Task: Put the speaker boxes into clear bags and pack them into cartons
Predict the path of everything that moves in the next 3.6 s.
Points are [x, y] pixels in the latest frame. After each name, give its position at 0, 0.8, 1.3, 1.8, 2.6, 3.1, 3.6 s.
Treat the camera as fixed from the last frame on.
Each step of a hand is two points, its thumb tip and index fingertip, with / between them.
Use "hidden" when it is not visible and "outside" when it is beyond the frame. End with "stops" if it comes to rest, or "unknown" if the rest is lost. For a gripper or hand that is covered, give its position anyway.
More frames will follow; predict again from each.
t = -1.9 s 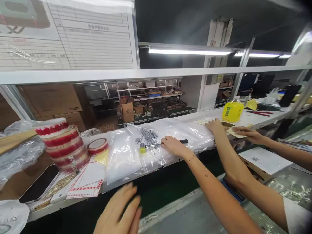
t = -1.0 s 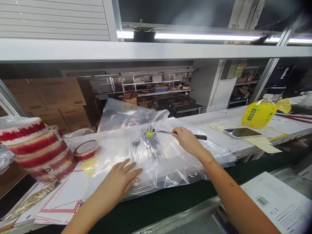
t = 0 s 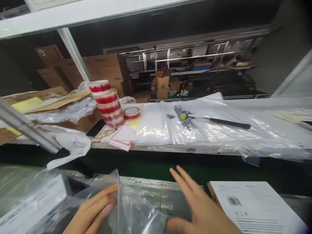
clear plastic bag: [124, 208] outside outside outside outside outside outside
left hand: [106, 208]/[116, 201] [97, 188]/[100, 191] [76, 187]/[83, 186] outside/[114, 229] outside/[176, 225] [176, 222]/[163, 218] outside

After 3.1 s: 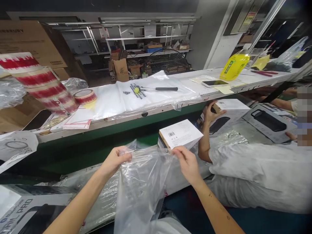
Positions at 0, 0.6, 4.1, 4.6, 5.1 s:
white speaker box: [179, 138] [179, 138] hidden hidden [121, 185]
clear plastic bag: [141, 185] [165, 185] hidden hidden [115, 175]
left hand: [132, 154]/[126, 160] [149, 159]/[151, 167] unknown
right hand: [175, 150]/[172, 154] [221, 191]/[220, 189] unknown

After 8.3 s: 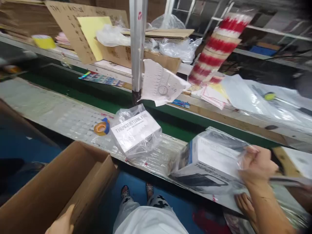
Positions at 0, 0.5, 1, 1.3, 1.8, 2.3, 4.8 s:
white speaker box: [212, 164] [175, 165] [117, 167] [55, 169] [85, 167] [92, 163] [94, 162]
bagged white speaker box: [136, 132] [136, 132] [136, 132] [136, 132] [136, 132] [136, 132] [78, 183]
clear plastic bag: [217, 161] [180, 159] [123, 155] [64, 150] [83, 164] [91, 163] [94, 162]
open brown cardboard carton: [61, 192] [52, 206] [41, 233] [40, 230] [60, 206] [76, 176] [76, 176]
left hand: [77, 220]/[84, 202] [71, 224]/[87, 204] [84, 217]/[96, 198] [82, 215]/[93, 199] [95, 195]/[95, 187] [85, 169]/[84, 167] unknown

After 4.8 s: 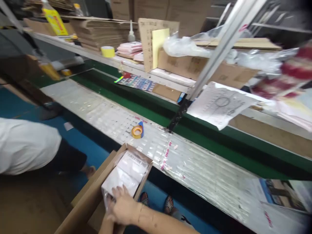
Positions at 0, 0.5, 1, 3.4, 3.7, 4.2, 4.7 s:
clear plastic bag: hidden outside outside [291, 201] [274, 183] [253, 171] [257, 174]
right hand: [111, 221]/[111, 210] [294, 190]/[278, 184] outside outside outside outside outside

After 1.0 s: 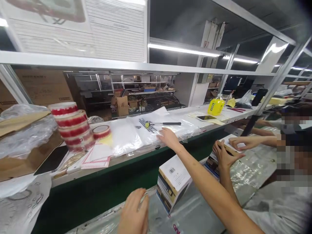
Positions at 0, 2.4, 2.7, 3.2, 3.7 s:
clear plastic bag: [144, 132] outside outside outside outside
left hand: [139, 207]/[148, 200] [141, 226]/[143, 223] [117, 208]/[119, 205] [111, 208]/[109, 201] [117, 206]/[118, 208]
right hand: [159, 134]/[159, 133] [144, 194]/[139, 199] [133, 222]/[133, 208] [125, 207]/[125, 208] [148, 188]/[148, 194]

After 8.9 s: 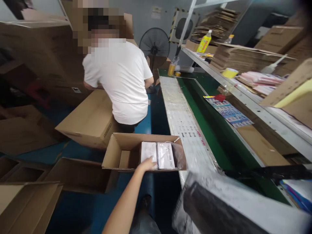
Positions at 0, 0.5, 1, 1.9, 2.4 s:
white speaker box: hidden hidden [151, 145] [143, 154] hidden
clear plastic bag: hidden hidden [159, 142] [140, 152] hidden

